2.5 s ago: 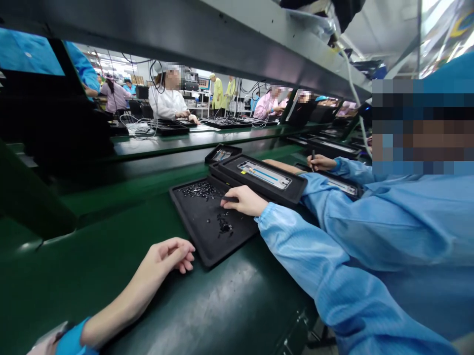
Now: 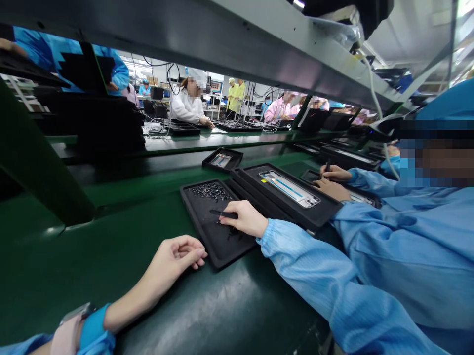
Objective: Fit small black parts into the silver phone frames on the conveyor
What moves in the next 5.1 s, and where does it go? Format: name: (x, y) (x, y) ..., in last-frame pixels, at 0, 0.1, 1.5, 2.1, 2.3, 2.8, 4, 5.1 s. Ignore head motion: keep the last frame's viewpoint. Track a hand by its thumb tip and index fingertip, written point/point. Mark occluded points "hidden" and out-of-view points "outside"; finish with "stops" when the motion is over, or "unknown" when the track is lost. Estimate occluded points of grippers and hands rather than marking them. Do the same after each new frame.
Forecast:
black tweezers: (225, 214) (226, 214) (229, 233) (239, 210) (240, 211) (237, 211) (224, 231) (215, 238)
right hand: (220, 221)/(220, 220) (222, 220)/(221, 219) (229, 238)/(228, 239) (225, 229)/(220, 228) (226, 229)/(221, 229) (218, 231)/(220, 232) (209, 242)/(206, 244) (212, 256)/(210, 241)

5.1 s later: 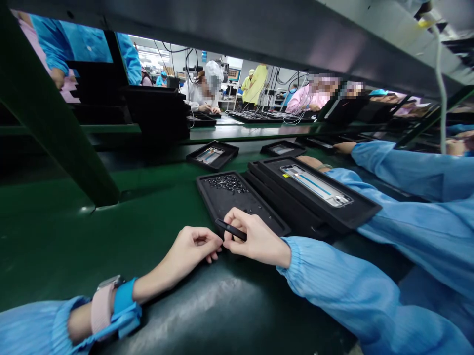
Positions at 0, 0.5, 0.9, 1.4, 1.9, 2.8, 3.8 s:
black tweezers: (232, 230) (231, 228) (233, 227) (231, 229) (231, 227) (233, 225) (245, 200)
black tray with silver phone frame: (213, 155) (213, 155) (213, 155) (213, 155) (213, 155) (213, 155) (189, 157)
left hand: (226, 240)/(224, 251) (224, 243)/(223, 251) (223, 248)/(221, 251) (222, 249)/(222, 252) (223, 248)/(221, 252) (226, 248)/(222, 251) (186, 170)/(185, 164)
right hand: (228, 246)/(227, 232) (229, 246)/(226, 230) (228, 246)/(227, 232) (229, 245)/(226, 236) (227, 244)/(226, 234) (229, 243)/(229, 233) (244, 207)/(244, 207)

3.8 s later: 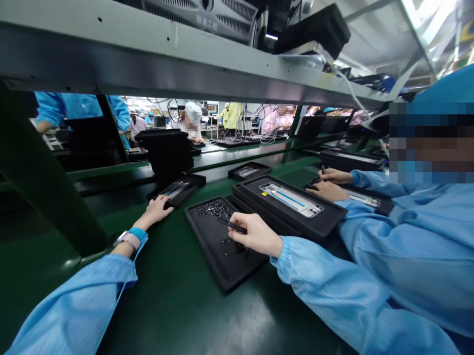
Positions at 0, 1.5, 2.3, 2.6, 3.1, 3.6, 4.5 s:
black tweezers: (232, 225) (231, 235) (233, 245) (176, 255) (162, 273) (163, 280) (158, 297)
black tray with silver phone frame: (178, 190) hidden (192, 354) (189, 351) stops
right hand: (232, 232)/(232, 232) (231, 243)/(228, 244) (231, 249)/(229, 251) (175, 264)/(177, 268) (149, 296)/(149, 303) (158, 297)/(155, 303) (161, 301)/(157, 303)

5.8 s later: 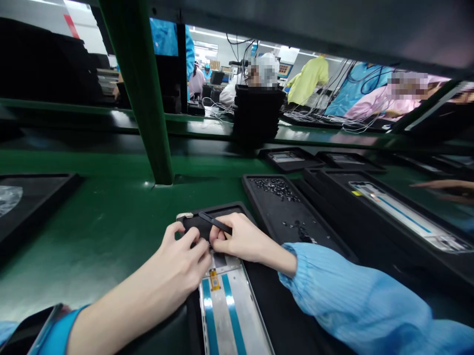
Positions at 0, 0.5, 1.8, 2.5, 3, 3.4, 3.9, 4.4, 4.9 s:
black tweezers: (216, 223) (220, 221) (229, 220) (227, 218) (226, 222) (227, 222) (263, 158) (264, 167) (265, 174)
black tray with silver phone frame: (237, 294) (237, 294) (237, 294) (237, 294) (237, 294) (237, 294) (224, 219) (214, 167) (206, 159)
black tray with silver phone frame: (290, 159) (290, 159) (290, 159) (290, 159) (290, 159) (290, 159) (290, 159) (266, 156) (251, 149)
left hand: (200, 255)/(201, 259) (204, 246)/(210, 247) (199, 248)/(201, 256) (198, 247)/(209, 248) stops
right hand: (217, 245)/(214, 247) (219, 246)/(215, 248) (212, 230)/(213, 234) (211, 232)/(213, 239) (212, 231)/(214, 239) (213, 232)/(214, 239) (247, 172)/(246, 182) (243, 162)/(245, 159) (263, 177)/(263, 173)

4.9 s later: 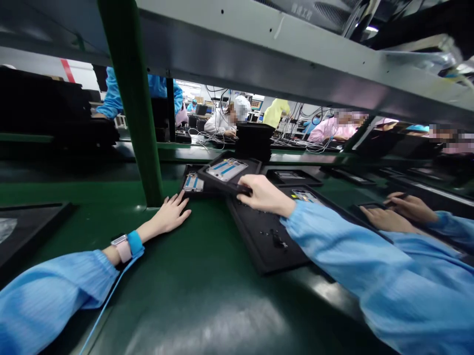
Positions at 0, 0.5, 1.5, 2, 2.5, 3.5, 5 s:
black tweezers: (243, 190) (252, 201) (271, 225) (265, 228) (225, 235) (225, 252) (218, 246)
black tray with silver phone frame: (230, 172) (201, 308) (227, 306) stops
small black part: hidden hidden (263, 231) (239, 240) (207, 252) (210, 261) (211, 261)
right hand: (241, 193)/(242, 190) outside (265, 229)/(263, 229) (265, 230)/(264, 233) (208, 248)/(208, 251) (219, 259)/(220, 263) (219, 258)/(220, 262)

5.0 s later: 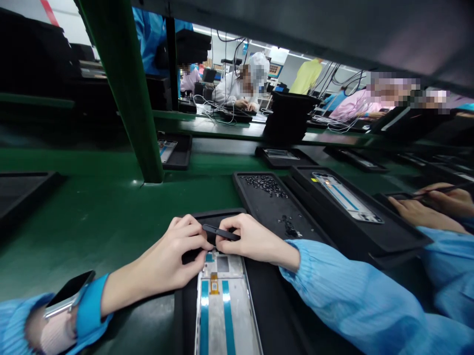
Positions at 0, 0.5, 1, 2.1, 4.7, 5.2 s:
black tweezers: (221, 233) (243, 212) (236, 223) (233, 229) (277, 206) (306, 255)
black tray with silver phone frame: (228, 298) (228, 298) (228, 298) (228, 298) (196, 144) (209, 151)
black tray with silver phone frame: (285, 157) (285, 157) (285, 157) (285, 157) (227, 165) (202, 266)
left hand: (204, 249)/(214, 255) (209, 258)/(211, 262) (206, 252)/(213, 260) (206, 250)/(214, 256) (183, 164)/(188, 168) (180, 220)/(181, 203)
right hand: (222, 246)/(223, 250) (221, 218)/(223, 232) (218, 233)/(221, 235) (215, 239)/(219, 243) (269, 196)/(272, 199) (286, 264)/(278, 261)

